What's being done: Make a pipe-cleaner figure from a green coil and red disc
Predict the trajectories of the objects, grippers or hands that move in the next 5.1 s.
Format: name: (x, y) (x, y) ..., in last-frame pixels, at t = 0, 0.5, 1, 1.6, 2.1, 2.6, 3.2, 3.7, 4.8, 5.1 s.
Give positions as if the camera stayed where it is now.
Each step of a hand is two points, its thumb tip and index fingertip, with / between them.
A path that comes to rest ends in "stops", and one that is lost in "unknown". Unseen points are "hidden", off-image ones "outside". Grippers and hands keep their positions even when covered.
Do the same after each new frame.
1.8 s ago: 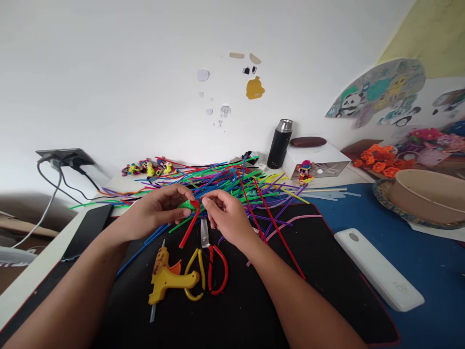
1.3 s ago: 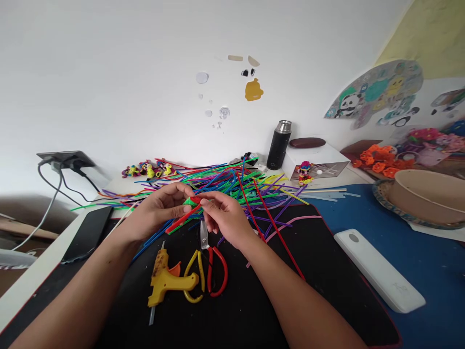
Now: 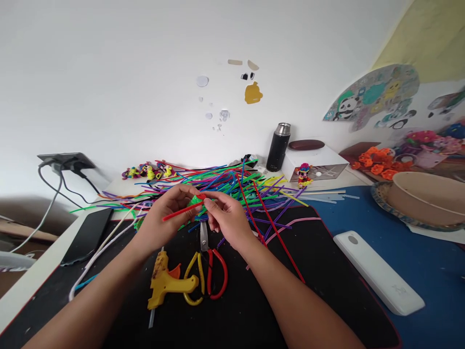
green, red and blue pipe-cleaner figure: (198, 201) (196, 199) (196, 199) (195, 198) (193, 196) (186, 193) (192, 191) (199, 194) (192, 197) (190, 196)
left hand: (204, 205)/(199, 197) (202, 204)/(199, 196) (202, 203)/(200, 195) (200, 202)/(198, 195) (199, 199)/(193, 188) (192, 192)/(189, 183) (194, 196)/(193, 182) (201, 202)/(199, 184) (201, 201)/(201, 188) (201, 202)/(195, 190)
right hand: (201, 198)/(197, 196) (203, 197)/(203, 197) (203, 198)/(204, 199) (199, 201)/(200, 200) (201, 202)/(198, 197) (199, 202)/(198, 204) (201, 197)/(209, 207) (204, 194)/(211, 206) (198, 200)/(207, 208) (207, 194)/(214, 201)

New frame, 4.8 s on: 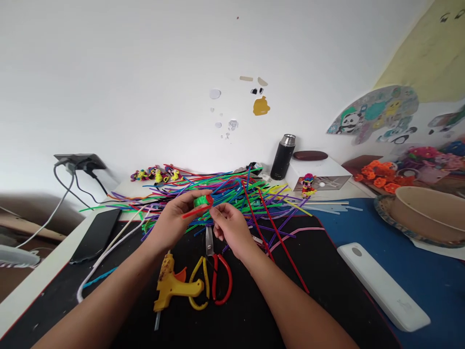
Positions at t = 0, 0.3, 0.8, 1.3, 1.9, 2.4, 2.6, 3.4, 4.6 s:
green, red and blue pipe-cleaner figure: (202, 202) (200, 201) (204, 210) (210, 217) (213, 217) (212, 213) (212, 213) (205, 203) (207, 201)
left hand: (211, 207)/(210, 194) (210, 207)/(204, 195) (214, 214)/(211, 206) (217, 226)/(212, 215) (218, 225)/(213, 213) (218, 221)/(219, 203) (218, 221)/(220, 205) (204, 204)/(205, 195) (209, 202)/(208, 195)
right hand: (208, 205)/(215, 214) (216, 200)/(221, 206) (206, 214)/(207, 215) (209, 207)/(214, 213) (216, 201)/(221, 211) (220, 201)/(227, 213) (221, 200)/(227, 213) (217, 199)/(221, 208) (209, 208)/(208, 213)

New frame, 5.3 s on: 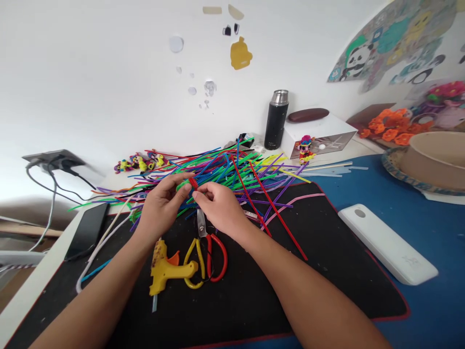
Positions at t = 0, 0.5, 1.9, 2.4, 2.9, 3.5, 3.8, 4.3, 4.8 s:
green, red and blue pipe-cleaner figure: (187, 185) (189, 187) (189, 190) (183, 191) (185, 193) (188, 194) (188, 195) (184, 195) (190, 196)
left hand: (193, 185)/(196, 177) (192, 190)/(199, 181) (191, 193)/(199, 186) (193, 192)/(197, 186) (196, 195)/(199, 191) (196, 197)/(193, 190) (196, 199)/(194, 192) (188, 198)/(189, 193) (192, 197)/(197, 196)
right hand: (191, 193)/(194, 197) (191, 194)/(194, 201) (192, 182)/(199, 198) (191, 174)/(200, 194) (189, 184)/(197, 194) (193, 181)/(202, 191) (192, 183)/(196, 192) (186, 182)/(194, 193) (191, 182)/(205, 197)

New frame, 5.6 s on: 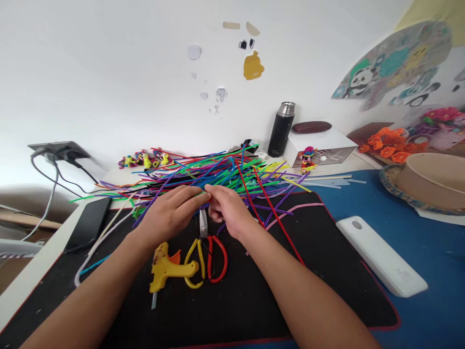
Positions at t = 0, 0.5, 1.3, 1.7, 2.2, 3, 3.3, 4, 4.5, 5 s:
green, red and blue pipe-cleaner figure: (203, 197) (191, 191) (188, 189) (189, 190) (185, 193) (195, 189) (197, 187) (192, 189) (190, 185) (189, 191)
left hand: (195, 202)/(211, 200) (200, 193)/(198, 186) (200, 194)/(195, 186) (200, 194)/(196, 187) (189, 198)/(191, 189) (202, 192)/(201, 186) (203, 191)/(205, 181) (199, 193)/(204, 182) (200, 192)/(200, 175) (199, 198)/(205, 184)
right hand: (202, 183)/(213, 197) (202, 178)/(208, 199) (196, 184)/(202, 195) (195, 186)/(202, 196) (197, 181)/(202, 192) (197, 184)/(205, 191) (195, 186)/(204, 191) (193, 188)/(202, 193) (194, 186)/(203, 193) (195, 190)/(203, 198)

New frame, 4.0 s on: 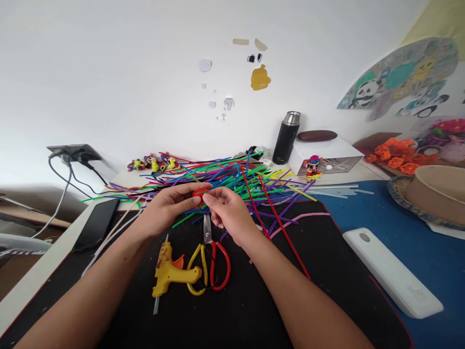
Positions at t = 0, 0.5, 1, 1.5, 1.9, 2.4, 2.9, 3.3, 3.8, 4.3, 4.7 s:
right hand: (200, 194)/(208, 199) (201, 191)/(209, 198) (202, 195)/(208, 204) (205, 192)/(209, 197) (198, 200)/(205, 207) (196, 205)/(205, 209) (204, 191)/(213, 202) (206, 184)/(221, 208) (208, 183)/(222, 208) (202, 193)/(210, 207) (191, 202)/(207, 211)

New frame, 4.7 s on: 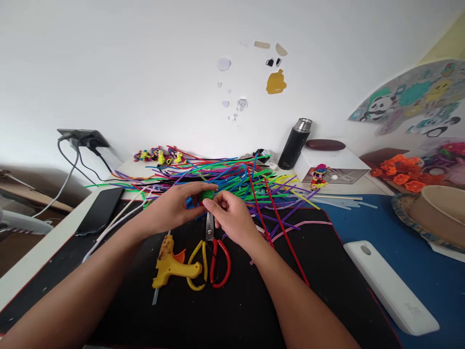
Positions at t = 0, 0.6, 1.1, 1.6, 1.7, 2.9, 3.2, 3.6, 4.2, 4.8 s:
left hand: (210, 204)/(219, 188) (211, 207)/(219, 192) (202, 210)/(220, 206) (208, 207)/(218, 193) (207, 207)/(219, 193) (211, 203)/(216, 183) (214, 200)/(218, 178) (218, 200)/(218, 175) (211, 205)/(217, 179) (211, 211)/(216, 187)
right hand: (199, 198)/(213, 209) (203, 199)/(212, 211) (199, 208)/(208, 217) (205, 197)/(215, 210) (205, 197)/(217, 210) (207, 192)/(218, 207) (211, 189)/(214, 208) (215, 188)/(213, 209) (207, 191)/(216, 208) (202, 196)/(213, 210)

